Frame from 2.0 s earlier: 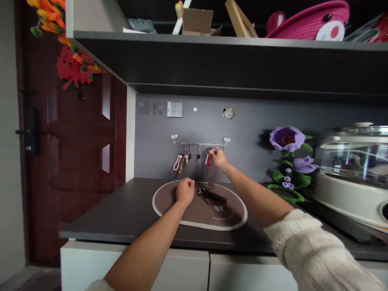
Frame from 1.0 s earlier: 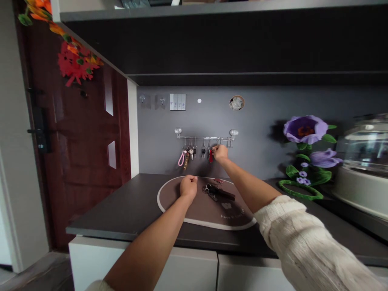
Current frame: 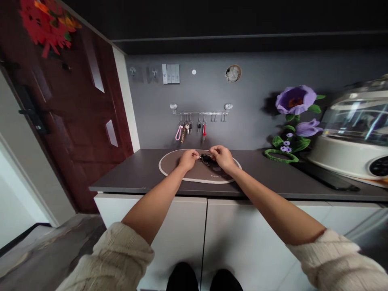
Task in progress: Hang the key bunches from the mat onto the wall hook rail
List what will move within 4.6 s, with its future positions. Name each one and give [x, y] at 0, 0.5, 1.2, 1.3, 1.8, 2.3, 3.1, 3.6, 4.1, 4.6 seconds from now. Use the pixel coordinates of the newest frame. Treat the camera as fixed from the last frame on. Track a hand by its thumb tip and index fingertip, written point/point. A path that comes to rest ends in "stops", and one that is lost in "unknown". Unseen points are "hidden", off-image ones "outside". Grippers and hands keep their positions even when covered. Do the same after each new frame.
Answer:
small silver key on ring: hidden hidden hidden hidden [204, 155] [205, 152] [211, 149] [215, 131] [214, 124] [214, 127]
right hand: [212, 150]/[210, 151] [211, 160]/[209, 161] [210, 159]/[209, 160] [210, 159]/[208, 160] [209, 156]/[208, 157] [207, 153]/[206, 155] [214, 148]/[213, 152] [217, 129]/[217, 130] [216, 121]/[215, 122] [216, 124]/[215, 125]

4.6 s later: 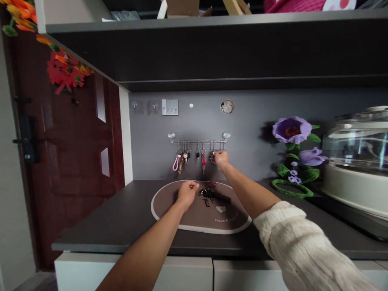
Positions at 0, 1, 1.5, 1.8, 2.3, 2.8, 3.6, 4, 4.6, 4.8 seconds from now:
black key bunch with brown leather strap: [216, 195] [216, 195] [216, 195] [208, 204] [205, 199] [204, 195] [202, 188] [203, 189] [208, 186] [208, 183]
left hand: [199, 184]/[199, 189] [199, 187]/[199, 188] [201, 195]/[201, 194] [199, 192]/[200, 193] [196, 184]/[198, 186] [195, 178]/[197, 180] [197, 175]/[198, 176] [197, 174]/[198, 175] [203, 179]/[203, 178] [203, 179]/[203, 177]
right hand: [214, 152]/[213, 154] [213, 167]/[212, 169] [212, 183]/[210, 183] [211, 186]/[207, 185] [209, 187]/[206, 186] [208, 186]/[205, 185] [201, 186]/[201, 182] [205, 182]/[203, 182] [212, 175]/[210, 177] [214, 172]/[212, 174]

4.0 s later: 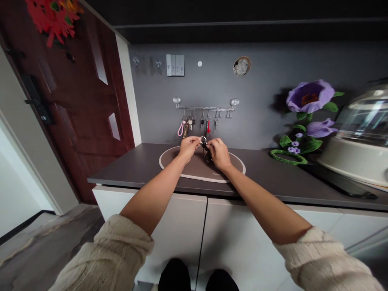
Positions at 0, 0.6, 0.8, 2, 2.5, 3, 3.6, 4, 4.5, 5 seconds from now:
black key bunch with brown leather strap: [206, 147] [211, 146] [211, 143] hidden [220, 127] stops
left hand: [201, 138]/[202, 139] [207, 142]/[206, 142] [207, 142]/[206, 142] [203, 148]/[204, 152] [203, 147]/[204, 152] [203, 148]/[204, 152] [204, 149]/[205, 151] stops
right hand: [208, 145]/[206, 145] [216, 139]/[214, 141] [217, 137]/[216, 139] unknown

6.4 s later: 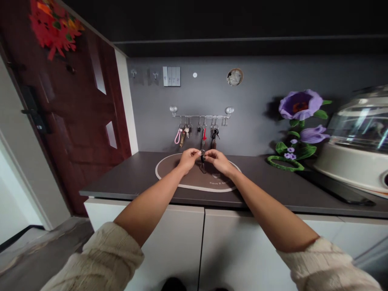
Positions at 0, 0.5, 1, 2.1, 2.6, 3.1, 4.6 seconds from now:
key bunch with metal clip: [202, 158] [206, 160] [212, 155] [223, 132] stops
left hand: [202, 152]/[201, 153] [205, 153]/[204, 153] [203, 157]/[203, 159] [203, 158]/[203, 161] stops
right hand: [205, 157]/[205, 156] [208, 153]/[209, 155] [216, 145]/[218, 149] [225, 125]/[225, 126] [224, 129]/[224, 131] [224, 133]/[224, 132] [216, 158]/[214, 158]

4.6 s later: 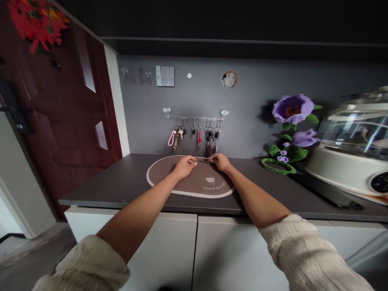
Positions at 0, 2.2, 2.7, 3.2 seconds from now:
small key with reddish fob: [207, 160] [225, 131] [223, 134] [223, 135]
right hand: [211, 161]/[209, 161] [225, 128]/[223, 128] [223, 131]/[222, 132] [225, 139]/[223, 139]

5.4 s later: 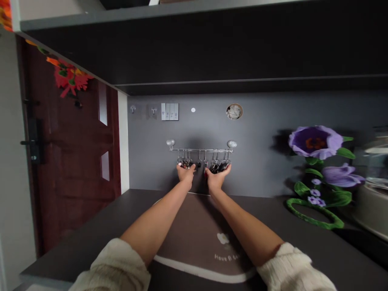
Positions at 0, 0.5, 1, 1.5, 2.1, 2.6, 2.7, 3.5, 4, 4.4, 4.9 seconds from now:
pink loop keychain: [180, 165] [176, 158] [186, 160] [182, 193] [170, 209] stops
keychain with tan strap: hidden hidden hidden [181, 213] [169, 216] [169, 216] [169, 216] [169, 216] hidden hidden hidden
silver and black key bunch: [188, 164] [183, 158] [183, 146] [188, 214] [184, 217] stops
key with red tag: [206, 170] [213, 170] [219, 153] [214, 197] [207, 210] [207, 210] [207, 210] [207, 210] hidden hidden hidden
black key bunch with brown leather strap: [215, 169] [222, 161] [230, 145] [219, 205] [215, 220] stops
key bunch with metal clip: [222, 167] [228, 160] [232, 144] [221, 216] [220, 231] [220, 231] [220, 231] [220, 231] [220, 231] hidden hidden
small key with reddish fob: [227, 166] [235, 161] [236, 141] hidden hidden hidden hidden hidden hidden hidden hidden
left hand: [194, 164]/[186, 164] [189, 158]/[181, 158] [193, 148]/[185, 145] [188, 206]/[186, 193] [175, 202]/[174, 202] [170, 193]/[171, 196] [171, 194]/[171, 196] [174, 199]/[174, 190] [176, 167]/[170, 193] [167, 188]/[164, 216] [177, 186]/[172, 197]
right hand: [207, 167]/[230, 164] [216, 159]/[231, 157] [220, 144]/[229, 141] [212, 206]/[212, 194] [214, 192]/[213, 190] [196, 164]/[198, 165] [198, 161]/[199, 162] [207, 204]/[204, 197] [221, 168]/[226, 198] [225, 190]/[230, 220] [209, 180]/[206, 203]

